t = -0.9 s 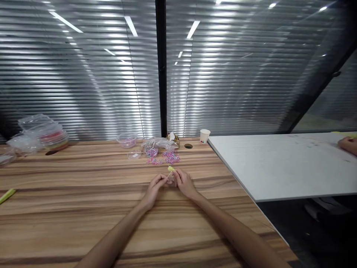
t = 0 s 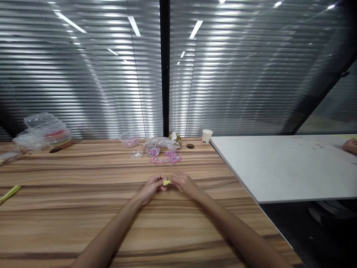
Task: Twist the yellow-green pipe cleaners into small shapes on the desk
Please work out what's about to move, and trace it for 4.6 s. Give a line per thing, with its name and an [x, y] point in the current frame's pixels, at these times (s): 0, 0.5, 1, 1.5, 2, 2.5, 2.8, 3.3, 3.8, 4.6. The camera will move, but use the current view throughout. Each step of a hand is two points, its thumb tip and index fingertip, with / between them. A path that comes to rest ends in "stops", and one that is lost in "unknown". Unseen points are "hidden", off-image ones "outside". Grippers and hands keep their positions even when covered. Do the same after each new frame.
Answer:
yellow-green pipe cleaner bundle: [167, 182] [167, 183] [167, 183] [168, 176] [170, 173] [167, 176] stops
left hand: [166, 181]/[165, 182] [168, 178]/[166, 181] [165, 180]/[168, 183] [164, 178]/[168, 171] [159, 171]/[158, 169] [169, 180]/[167, 170] [168, 180]/[168, 173] [164, 177]/[166, 172] [163, 175]/[164, 171] [164, 175]/[164, 178]
right hand: [171, 182]/[170, 184] [172, 183]/[170, 182] [170, 185]/[170, 185] [170, 180]/[172, 181] [172, 177]/[172, 178] [171, 180]/[169, 178] [171, 181]/[168, 178] [169, 181]/[166, 175] [172, 178]/[169, 177] [170, 182]/[167, 174]

